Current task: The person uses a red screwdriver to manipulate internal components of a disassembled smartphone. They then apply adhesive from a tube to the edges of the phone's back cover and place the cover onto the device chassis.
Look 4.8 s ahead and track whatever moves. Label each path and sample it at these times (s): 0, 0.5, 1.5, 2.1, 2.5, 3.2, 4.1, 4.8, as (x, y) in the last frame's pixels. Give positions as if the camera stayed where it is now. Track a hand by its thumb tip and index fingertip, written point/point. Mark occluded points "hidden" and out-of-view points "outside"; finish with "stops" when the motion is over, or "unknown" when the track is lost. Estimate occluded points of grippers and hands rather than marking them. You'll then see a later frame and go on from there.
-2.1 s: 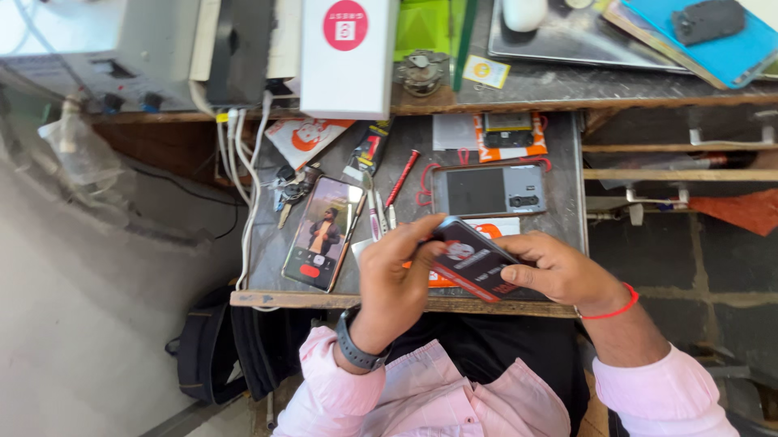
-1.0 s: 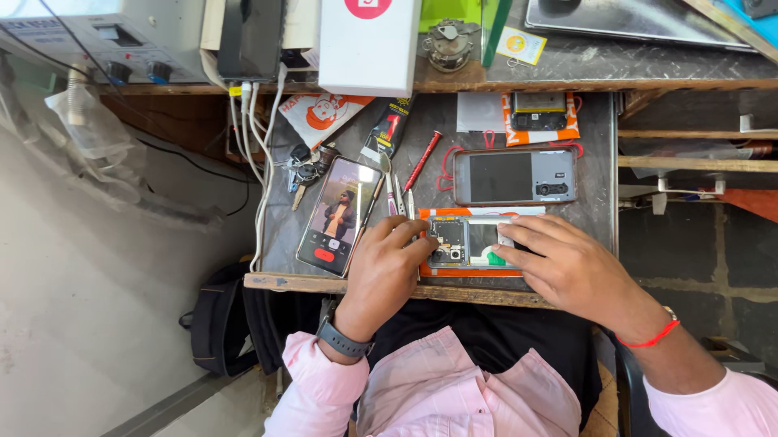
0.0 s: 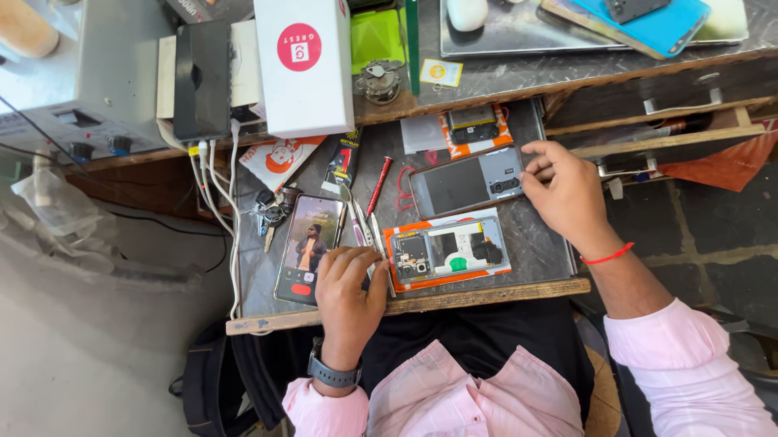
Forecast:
blue-grey phone back cover: (468, 183) (475, 184) (490, 190) (451, 175) (455, 178) (449, 185) (452, 195) (453, 226)
left hand: (382, 261)/(377, 253) (462, 241)/(453, 212) (477, 211)/(486, 187) (434, 187)/(436, 168) (428, 190)/(433, 178) (410, 194)/(418, 202) (420, 202)/(415, 189) (414, 202)/(411, 193)
right hand: (523, 175)/(525, 150) (532, 175)/(529, 149) (515, 170)/(514, 143) (446, 237)/(473, 153) (454, 223)/(478, 155) (459, 236)/(470, 159) (474, 236)/(453, 181) (480, 242)/(436, 225)

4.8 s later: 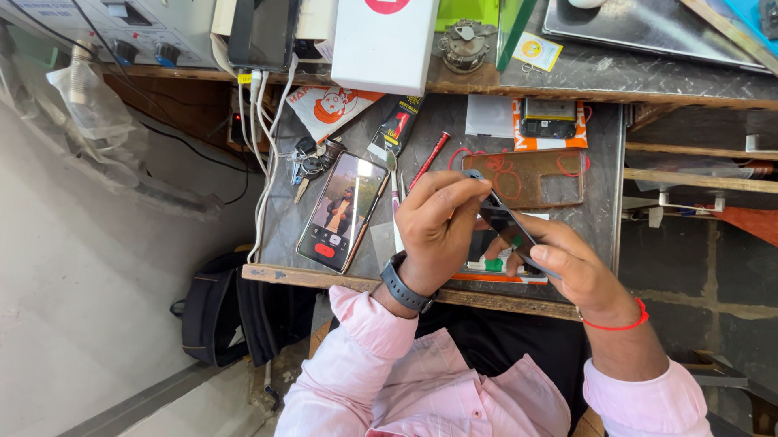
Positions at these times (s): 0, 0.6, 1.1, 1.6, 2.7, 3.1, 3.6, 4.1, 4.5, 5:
blue-grey phone back cover: (512, 227) (510, 231) (513, 220) (507, 218) (511, 226) (510, 228) (525, 208) (619, 185) (635, 184) (642, 183)
black and white adhesive tube: (396, 126) (396, 126) (396, 126) (396, 126) (396, 126) (396, 126) (396, 126) (396, 126) (395, 122) (418, 113)
white and pink toothbrush: (395, 197) (395, 197) (395, 197) (395, 197) (395, 197) (395, 197) (395, 197) (395, 197) (395, 197) (386, 239)
left hand: (479, 192)/(481, 182) (458, 177)/(457, 176) (483, 183)/(484, 172) (473, 186)/(472, 181) (462, 183)/(459, 160) (471, 179)/(467, 169) (423, 174)/(424, 171) (295, 219)/(281, 205) (410, 174)/(397, 155) (395, 144)/(397, 138)
right hand: (538, 251)/(488, 220) (539, 250)/(490, 232) (540, 244)/(495, 214) (530, 247)/(496, 208) (550, 240)/(498, 235) (551, 245)/(494, 235) (559, 230)/(508, 198) (673, 213)/(581, 167) (685, 211)/(602, 156) (674, 218)/(597, 168)

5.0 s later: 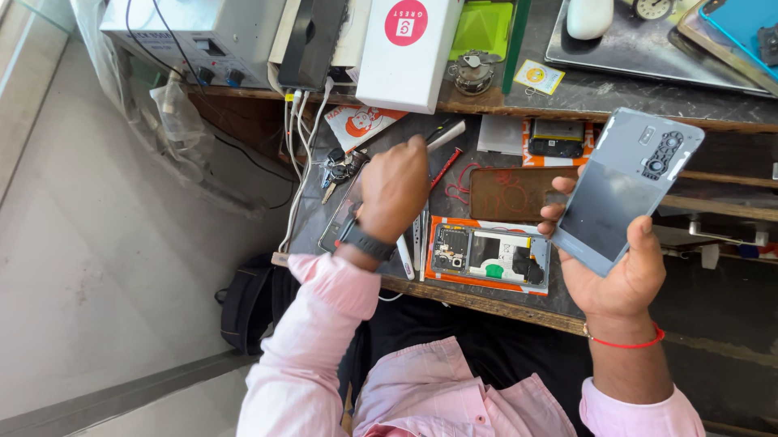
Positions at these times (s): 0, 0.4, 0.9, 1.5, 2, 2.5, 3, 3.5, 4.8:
blue-grey phone back cover: (627, 192) (536, 264) (537, 406) (527, 401) (513, 388) (565, 347) (554, 325) (585, 320) (586, 309)
black and white adhesive tube: (440, 137) (489, 244) (505, 375) (507, 372) (493, 367) (517, 339) (491, 326) (408, 270) (579, 311)
small black tube cap: hidden (542, 203) (508, 352) (507, 343) (482, 264) (461, 198) stops
white and pink toothbrush: (400, 240) (415, 222) stops
left hand: (415, 161)/(417, 155) (474, 256)/(467, 267) (516, 343)/(527, 345) (518, 352)/(521, 339) (462, 230)/(461, 219) (471, 294)/(479, 270) (502, 367)/(494, 282) (385, 270)/(410, 242) (589, 321)/(599, 286)
right hand: (652, 222)/(590, 181) (563, 314)/(508, 252) outside/(497, 398) (585, 436)/(499, 391) (553, 423)/(477, 382) (626, 375)/(519, 318) (604, 344)/(517, 315) (625, 343)/(555, 291) (647, 319)/(563, 273)

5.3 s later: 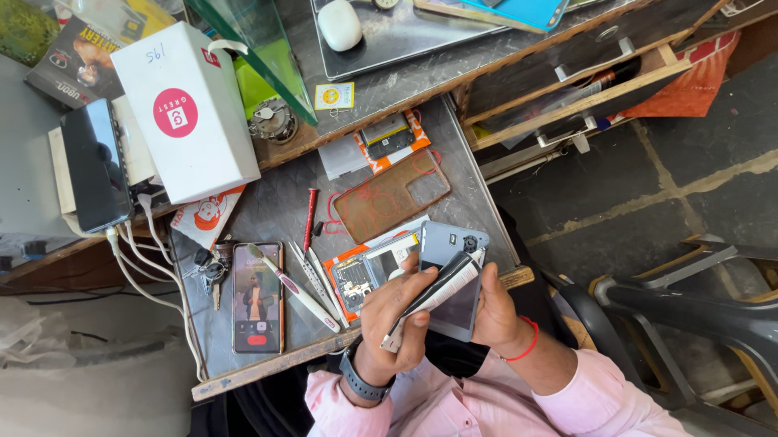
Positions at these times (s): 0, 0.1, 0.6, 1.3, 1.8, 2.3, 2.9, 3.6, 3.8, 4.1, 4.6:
black and white adhesive tube: (434, 297) (434, 296) (431, 293) (428, 293) (428, 296) (416, 292) (406, 292) (408, 292) (394, 289) (398, 288) (387, 286)
left hand: (425, 306)/(427, 271) (424, 305)/(428, 272) (422, 302)/(422, 270) (417, 302)/(419, 274) (420, 307)/(418, 279) (409, 302)/(405, 273) (397, 302)/(392, 277) (401, 304)/(393, 281) (387, 299)/(378, 275) (392, 302)/(382, 277) (384, 297)/(374, 272)

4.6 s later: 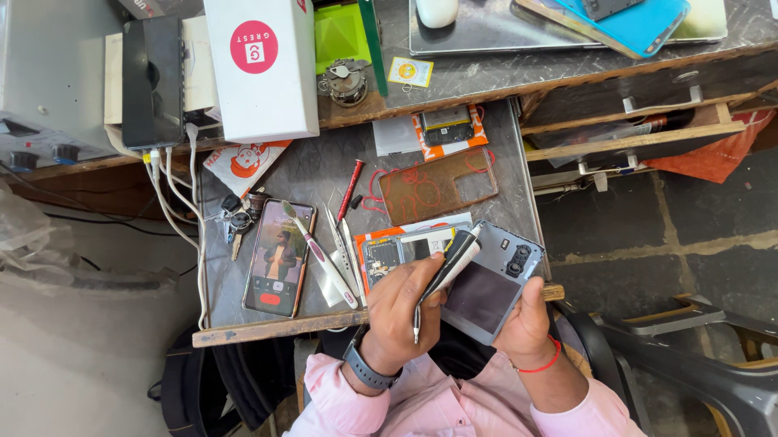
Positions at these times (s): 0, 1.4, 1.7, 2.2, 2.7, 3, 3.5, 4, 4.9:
black and white adhesive tube: (446, 271) (442, 276) (439, 278) (435, 283) (432, 290) (432, 293) (432, 295) (432, 299) (427, 307)
left hand: (439, 280)/(436, 253) (433, 283)/(431, 258) (426, 287)/(428, 262) (425, 291)/(428, 267) (424, 298)/(422, 274) (424, 302)/(421, 277) (421, 303)/(420, 280) (422, 307)/(421, 284) (418, 315)/(418, 292)
right hand: (539, 280)/(467, 253) (544, 273)/(464, 245) (546, 276)/(466, 250) (545, 275)/(467, 246) (547, 274)/(472, 242) (547, 276)/(463, 248) (548, 276)/(467, 247) (550, 275)/(472, 243) (553, 273)/(477, 240)

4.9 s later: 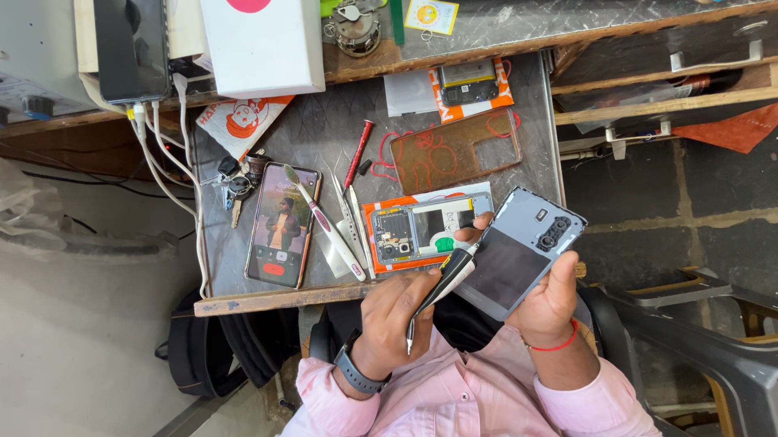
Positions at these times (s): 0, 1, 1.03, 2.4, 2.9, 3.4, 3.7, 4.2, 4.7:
blue-grey phone back cover: (523, 252) (527, 250) (527, 250) (534, 244) stops
black and white adhesive tube: (441, 285) (437, 298) (437, 298) (428, 312) (425, 314) (431, 319) (436, 325) (449, 336) (460, 343)
left hand: (430, 293)/(432, 269) (426, 306)/(428, 282) (426, 307)/(428, 282) (420, 318)/(421, 297) (415, 318)/(420, 297) (419, 325)/(424, 306) (428, 329)/(431, 312) (441, 342)/(444, 321) (449, 349)/(456, 328)
right hand: (581, 253)/(497, 214) (587, 251)/(505, 207) (588, 251)/(505, 208) (594, 248)/(522, 209) (598, 243)/(528, 204) (599, 245)/(531, 205) stops

